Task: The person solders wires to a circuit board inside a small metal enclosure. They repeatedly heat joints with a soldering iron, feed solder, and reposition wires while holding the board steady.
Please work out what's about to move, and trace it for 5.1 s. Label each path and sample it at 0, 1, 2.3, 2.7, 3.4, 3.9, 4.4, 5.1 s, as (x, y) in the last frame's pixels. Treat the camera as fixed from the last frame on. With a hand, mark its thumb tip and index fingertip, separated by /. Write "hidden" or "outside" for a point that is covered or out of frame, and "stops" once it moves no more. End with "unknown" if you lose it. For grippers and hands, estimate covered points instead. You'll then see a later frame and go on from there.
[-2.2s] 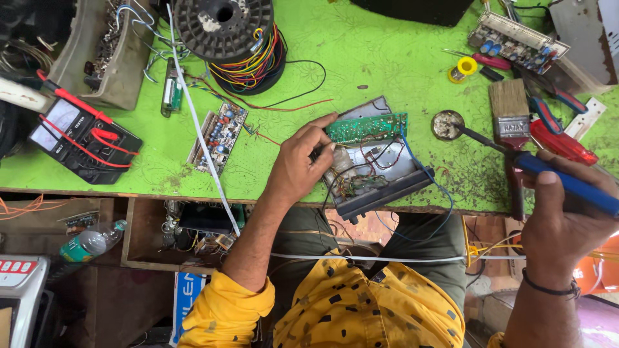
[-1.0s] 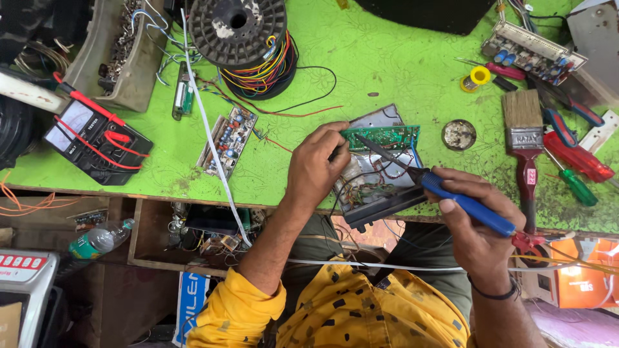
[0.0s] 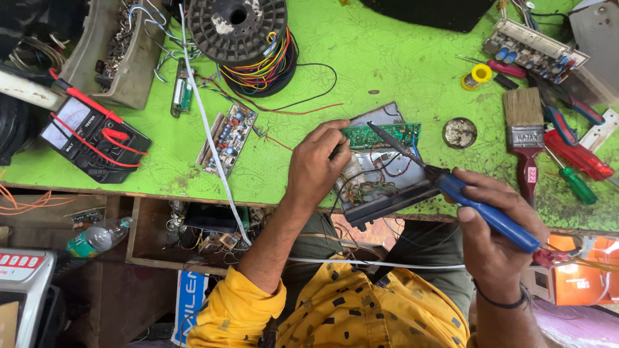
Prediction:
blue-handled soldering iron: (452, 186) (461, 111) (448, 106) (455, 106) (488, 131) (536, 178) (457, 191) (445, 188)
left hand: (346, 146)/(339, 144) (350, 145)/(351, 138) (357, 128)/(358, 122) (360, 127)/(360, 120) (358, 148)/(356, 139) (357, 144)/(353, 137) stops
right hand: (461, 206)/(467, 195) (405, 147)/(417, 122) (386, 154)/(408, 113) (407, 142)/(408, 120) (450, 165)/(444, 141) (543, 192)/(556, 183) (467, 212)/(472, 200) (453, 205)/(457, 192)

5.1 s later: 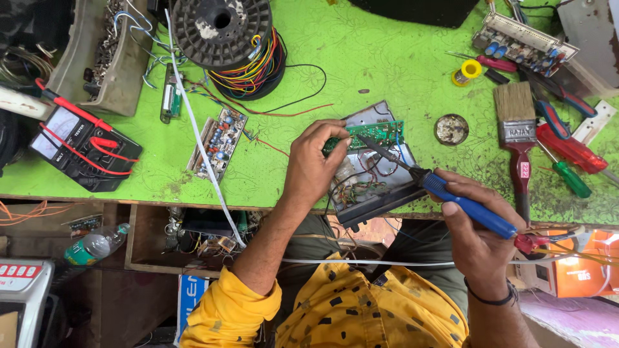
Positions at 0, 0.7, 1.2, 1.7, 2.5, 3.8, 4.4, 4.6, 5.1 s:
blue-handled soldering iron: (437, 186) (440, 181) (440, 187) (442, 186) (496, 188) (487, 189) (490, 192) (492, 192) (500, 195)
left hand: (346, 141)/(343, 134) (347, 141)/(343, 134) (347, 141)/(344, 134) (347, 141)/(343, 134) (346, 141)/(343, 134) (336, 154)/(329, 129) (349, 147)/(340, 123) (350, 146)/(347, 136) (350, 128)/(346, 123)
right hand: (446, 202)/(450, 189) (453, 198)/(457, 183) (452, 203)/(453, 191) (455, 204)/(456, 194) (515, 214)/(521, 198) (508, 220)/(517, 208) (512, 225)/(520, 208) (514, 223)/(520, 206) (520, 225)/(526, 206)

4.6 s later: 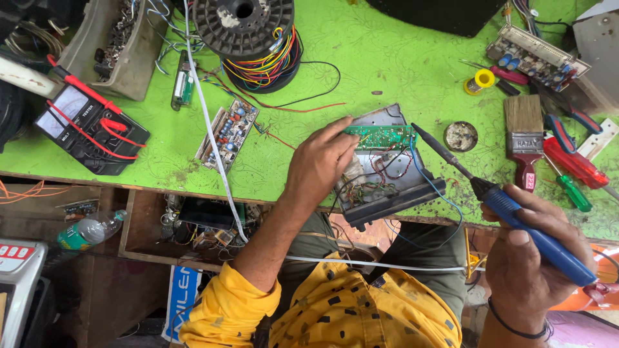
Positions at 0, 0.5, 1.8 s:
blue-handled soldering iron: (500, 201) (508, 204) (487, 201)
left hand: (359, 147)/(357, 136) (360, 129)/(355, 124) (376, 147)/(375, 146)
right hand: (521, 232)/(526, 216) (527, 235)/(533, 216) (492, 214)/(509, 202)

